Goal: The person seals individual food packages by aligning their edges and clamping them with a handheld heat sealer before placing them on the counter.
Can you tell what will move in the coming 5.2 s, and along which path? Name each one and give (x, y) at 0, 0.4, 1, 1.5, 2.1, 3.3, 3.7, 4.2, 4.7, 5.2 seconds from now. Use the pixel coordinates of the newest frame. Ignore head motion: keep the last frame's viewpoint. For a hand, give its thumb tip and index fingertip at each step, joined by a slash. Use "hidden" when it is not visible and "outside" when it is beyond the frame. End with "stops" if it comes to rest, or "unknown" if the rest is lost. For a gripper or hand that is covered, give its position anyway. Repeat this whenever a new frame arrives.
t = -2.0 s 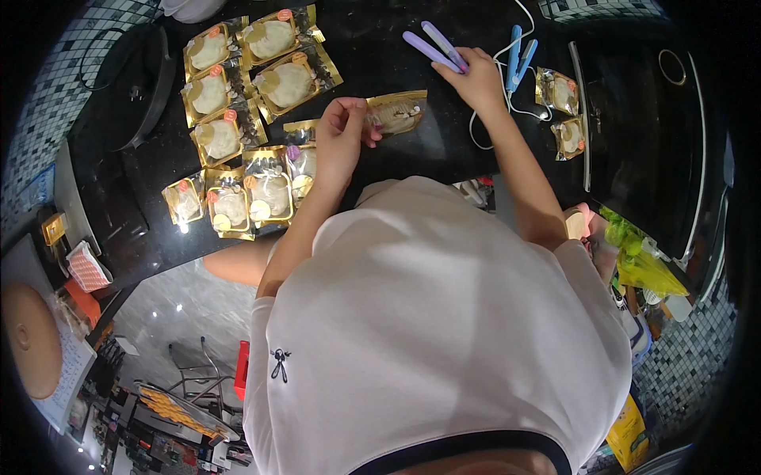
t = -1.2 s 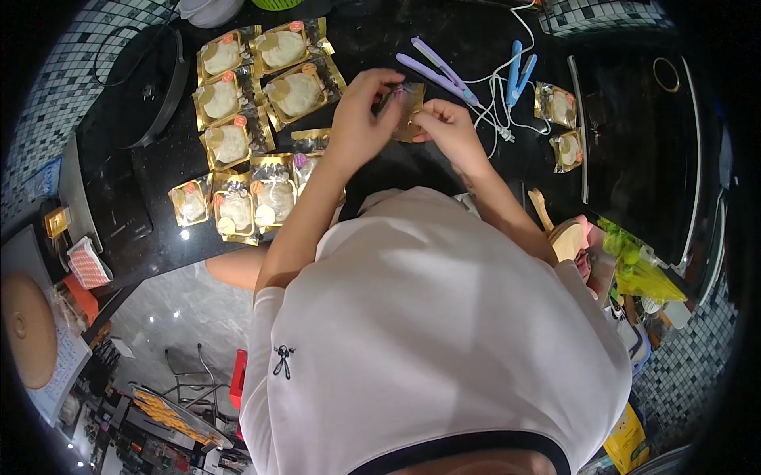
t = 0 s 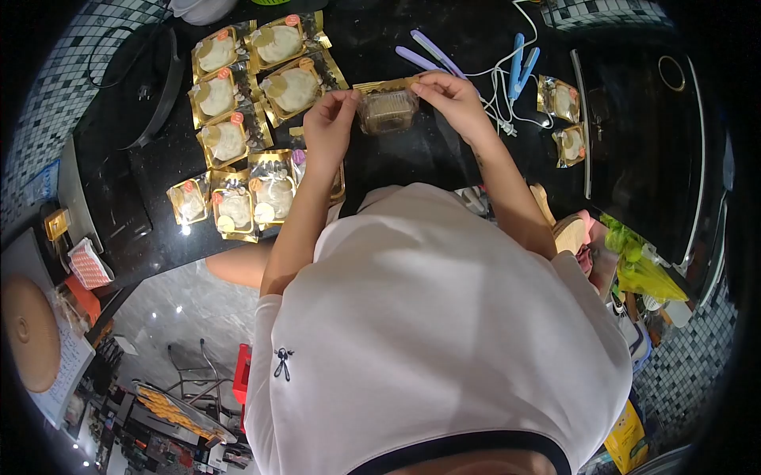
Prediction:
purple handheld heat sealer: (440, 64) (440, 64) (456, 60) (440, 85) (446, 91) (424, 89) (463, 76) (432, 86) (445, 86) (465, 53)
left hand: (356, 95)/(356, 98) (358, 94)/(359, 97) (360, 96)/(361, 98) (361, 97)/(362, 99) (362, 98)/(362, 99) (364, 99)/(365, 97) (365, 97)/(366, 96) (369, 95)/(370, 94) (372, 93)/(373, 92) (372, 104)/(370, 102)
right hand: (416, 91)/(411, 86) (425, 85)/(417, 70) (450, 75)/(453, 57) (454, 104)/(448, 75) (450, 112)/(447, 84) (428, 107)/(427, 91) (468, 98)/(464, 77) (440, 101)/(436, 86) (452, 104)/(448, 86) (456, 70)/(469, 59)

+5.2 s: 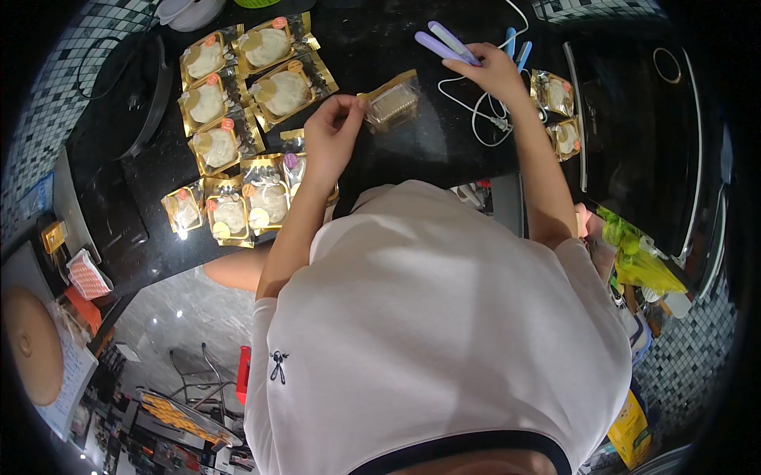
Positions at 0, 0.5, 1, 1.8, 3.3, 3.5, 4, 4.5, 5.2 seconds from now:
purple handheld heat sealer: (455, 50) (439, 62) (439, 62) (439, 62) (431, 93) (450, 92) (440, 98) (438, 95) (432, 98)
gold mooncake package with purple sticker: (391, 102) (387, 110) (396, 125) (396, 118) (402, 119) stops
left hand: (362, 105)/(360, 104) (380, 123)/(372, 119) (379, 100)/(379, 91) (366, 101)/(368, 103) (376, 101)/(377, 101) (375, 101)/(376, 101) (372, 98)/(374, 98) (375, 101)/(377, 100) (379, 101)/(382, 101)
right hand: (447, 68)/(459, 56) (398, 148)/(395, 86) (400, 116)/(389, 98) (426, 92)/(418, 90) (446, 108)/(440, 98) (459, 110)/(454, 99) (452, 113)/(450, 104) (450, 113)/(444, 98) (442, 112)/(438, 105)

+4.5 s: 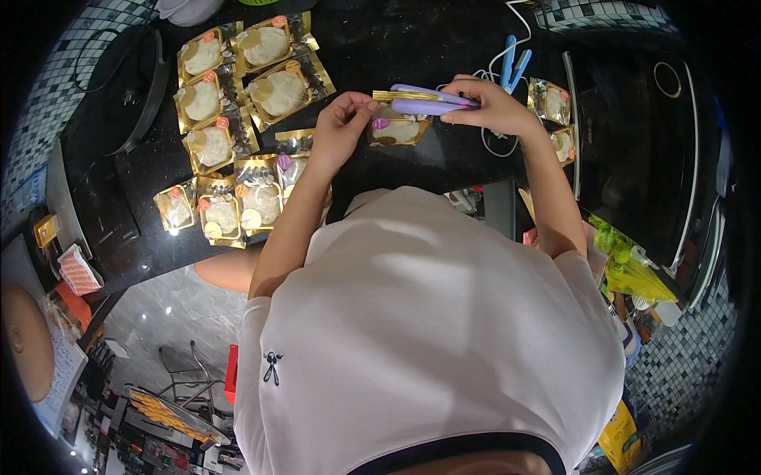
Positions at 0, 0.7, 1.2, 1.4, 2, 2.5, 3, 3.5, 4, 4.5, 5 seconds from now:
purple handheld heat sealer: (436, 102) (431, 105) (450, 107) (451, 102) (430, 104) (451, 109) (449, 72) (453, 84) stops
gold mooncake package with purple sticker: (398, 122) (400, 124) (399, 121) (400, 120) (405, 124) (406, 123) (382, 103) (363, 133) (365, 163) (367, 155) (369, 140)
left hand: (372, 105)/(374, 104) (377, 105)/(380, 105) (378, 102)/(381, 104) (379, 103)/(381, 104) (383, 106)/(387, 106) (384, 106)/(387, 106) (344, 83)/(348, 81) (312, 96)/(316, 92) (329, 132)/(334, 124) (356, 125)/(353, 121) (334, 105)/(345, 103)
right hand: (447, 120)/(442, 104) (439, 119)/(436, 111) (459, 121)/(456, 113) (460, 123)/(455, 111) (438, 119)/(437, 110) (458, 123)/(458, 116) (446, 88)/(466, 75) (403, 90)/(386, 80) (392, 117)/(376, 107) (385, 118)/(377, 110) (397, 100)/(387, 96)

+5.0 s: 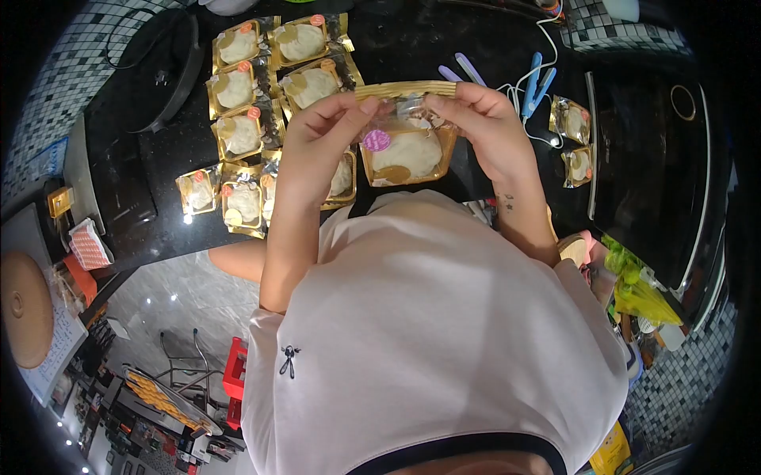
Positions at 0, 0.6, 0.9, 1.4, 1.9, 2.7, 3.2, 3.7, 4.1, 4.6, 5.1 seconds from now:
gold mooncake package with purple sticker: (407, 137) (397, 39) (386, 20) (395, 32) stops
gold mooncake package with purple sticker: (341, 178) (341, 178) (341, 178) (328, 182) (340, 186) (328, 173) (335, 171) (345, 182) (357, 176) (361, 171) (366, 168)
left hand: (374, 102)/(383, 102) (294, 88)/(300, 78) (246, 151)/(251, 139) (307, 141)/(297, 139) (317, 144)/(314, 144) (311, 151)/(307, 147) (314, 153)/(314, 142) (321, 167)/(320, 160) (334, 166)/(336, 158) stops
right hand: (432, 104)/(423, 100) (433, 42)/(424, 42) (417, 27)/(409, 28) (427, 48)/(416, 48) (370, 143)/(375, 136) (365, 138)/(365, 132) (372, 136)/(370, 131) (388, 153)/(391, 150) (390, 155)/(388, 147) (390, 147)/(387, 140) (401, 147)/(397, 121)

